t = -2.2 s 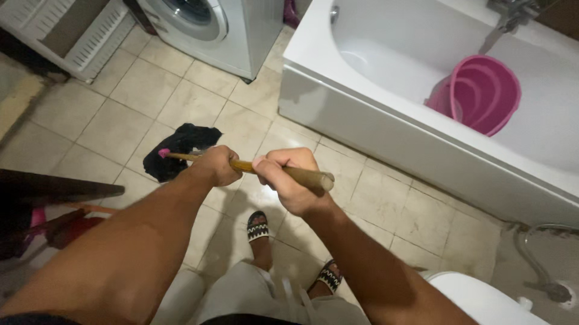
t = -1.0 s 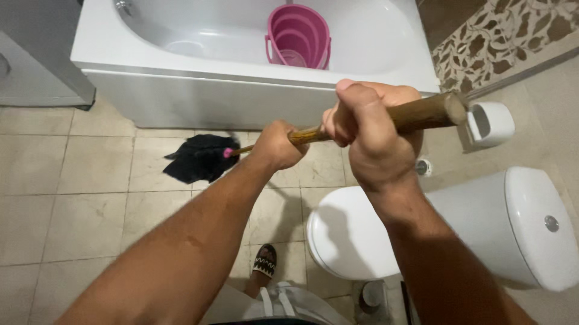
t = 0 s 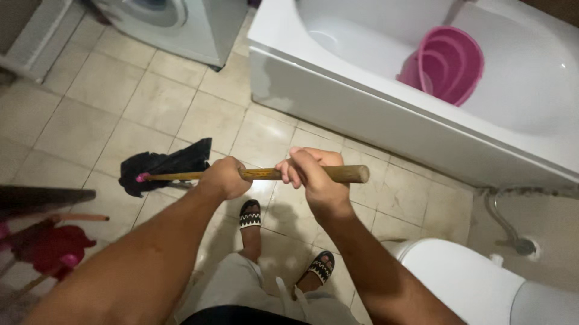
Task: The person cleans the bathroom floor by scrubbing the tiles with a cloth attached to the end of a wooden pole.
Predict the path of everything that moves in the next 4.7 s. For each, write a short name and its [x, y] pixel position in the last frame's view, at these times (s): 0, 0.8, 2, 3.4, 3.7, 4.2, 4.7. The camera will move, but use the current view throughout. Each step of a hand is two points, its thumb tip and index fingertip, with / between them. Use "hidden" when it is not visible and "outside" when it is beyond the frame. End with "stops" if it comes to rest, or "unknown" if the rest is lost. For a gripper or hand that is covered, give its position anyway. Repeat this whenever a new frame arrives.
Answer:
wooden-handled mop with black cloth: [253, 173] [297, 179] [470, 201] [400, 189] [522, 207] [533, 209] [368, 152]
left hand: [247, 179]/[244, 180] [290, 178]/[281, 185] [440, 204]/[428, 204] [373, 187]/[364, 193] [476, 198]/[464, 201] [482, 207]/[471, 205] [346, 157]/[341, 154]
right hand: [296, 149]/[294, 180] [354, 157]/[356, 193] outside [536, 169]/[520, 213] outside outside [480, 131]/[453, 172]

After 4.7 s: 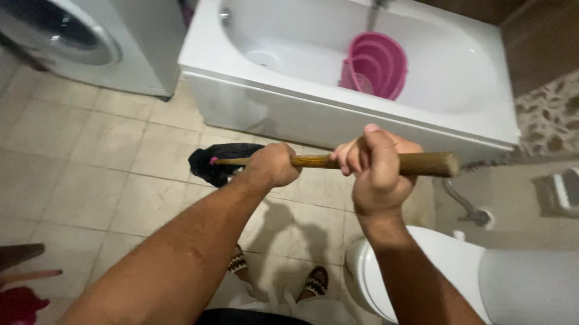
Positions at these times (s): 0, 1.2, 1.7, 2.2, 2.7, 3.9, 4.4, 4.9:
wooden-handled mop with black cloth: [306, 162] [36, 133] outside outside outside [127, 82] [14, 78] [8, 101]
left hand: [296, 168]/[293, 167] [71, 141]/[65, 145] outside outside [12, 130]/[9, 135] [153, 102]/[155, 107] [46, 98]/[45, 101] [48, 118]/[41, 117]
right hand: [375, 129]/[362, 169] outside/[14, 132] outside outside outside [107, 23]/[122, 67] outside outside

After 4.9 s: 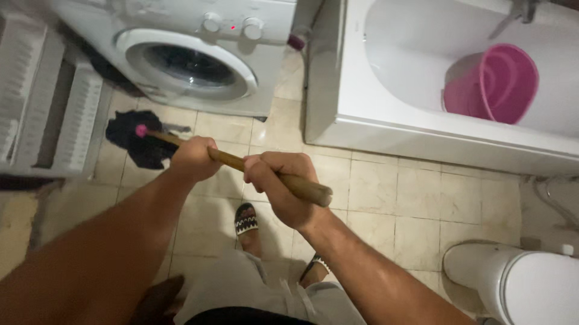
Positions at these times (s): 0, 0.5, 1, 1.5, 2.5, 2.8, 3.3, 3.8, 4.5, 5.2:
wooden-handled mop with black cloth: [224, 158] [418, 177] outside [525, 204] [279, 200] [371, 209] [560, 223] [511, 219] [246, 262] [359, 246]
left hand: [224, 157]/[215, 156] [377, 172]/[369, 173] [523, 218]/[509, 214] [461, 201]/[449, 193] [267, 193]/[256, 194] [337, 200]/[328, 199] [487, 209]/[471, 209] [453, 211]/[441, 208] [237, 253]/[230, 251] [328, 235]/[321, 239]
right hand: [254, 167]/[252, 187] outside/[562, 232] outside outside [345, 194]/[351, 228] [474, 208]/[481, 244] outside outside [281, 261]/[296, 289] [458, 242]/[469, 276]

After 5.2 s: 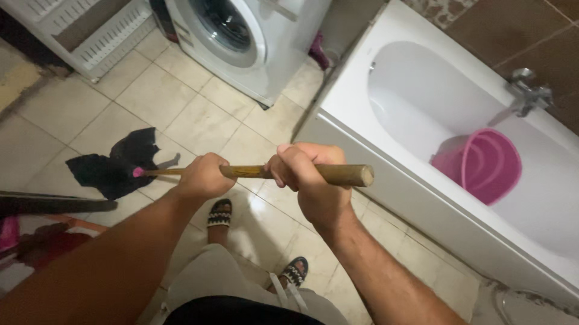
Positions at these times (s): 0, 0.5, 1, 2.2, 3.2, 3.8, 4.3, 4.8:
wooden-handled mop with black cloth: [237, 172] [421, 214] [448, 230] [318, 232] [519, 293] [342, 298] [307, 316] [441, 305]
left hand: [231, 177]/[226, 181] [387, 201]/[376, 205] [405, 221]/[397, 218] [297, 228]/[290, 229] [464, 272]/[454, 261] [320, 286]/[312, 279] [288, 303]/[280, 298] [395, 272]/[387, 274]
right hand: [286, 150]/[287, 184] [571, 223]/[549, 265] outside [409, 221]/[408, 260] outside [445, 299]/outside [378, 322]/outside outside

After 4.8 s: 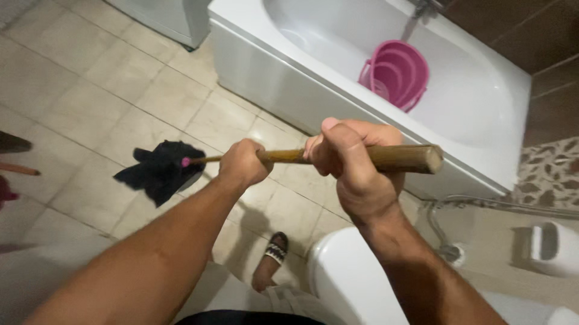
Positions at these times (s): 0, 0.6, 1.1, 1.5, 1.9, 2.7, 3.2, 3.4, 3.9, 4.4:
wooden-handled mop with black cloth: [275, 156] [371, 169] [255, 186] [180, 226] [179, 227] [344, 179] [368, 173] [326, 176] [184, 230] [171, 235]
left hand: [267, 160]/[264, 165] [350, 172]/[345, 169] [255, 196]/[249, 187] [188, 243]/[183, 234] [193, 238]/[188, 232] [325, 177]/[319, 175] [352, 171]/[343, 170] [318, 177]/[309, 178] [200, 227]/[196, 229] [187, 232]/[184, 236]
right hand: [334, 125]/[326, 168] [472, 162]/[449, 200] [332, 131]/[336, 177] [206, 154]/[215, 187] [194, 166]/[203, 201] [429, 171]/[409, 212] [502, 144]/[491, 191] [445, 120]/[452, 175] [196, 161]/[217, 196] [173, 174]/[192, 210]

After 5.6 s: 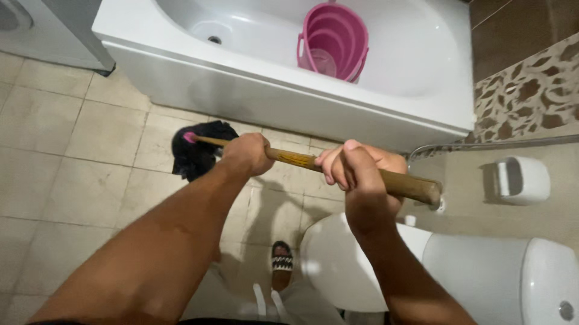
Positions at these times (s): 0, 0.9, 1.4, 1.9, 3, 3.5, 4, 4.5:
wooden-handled mop with black cloth: [279, 155] [211, 164] [368, 175] [454, 199] [191, 157] [184, 175] [283, 171] [339, 168]
left hand: [271, 155]/[266, 156] [209, 162]/[206, 162] [341, 171]/[337, 170] [416, 198]/[409, 189] [194, 166]/[191, 160] [186, 181]/[181, 179] [276, 175]/[271, 174] [321, 173]/[317, 169]
right hand: [356, 146]/[349, 187] [242, 152]/[244, 185] [477, 183]/[471, 225] outside [230, 128]/[225, 163] [213, 148]/[221, 183] [352, 155]/[348, 194] [448, 159]/[437, 202]

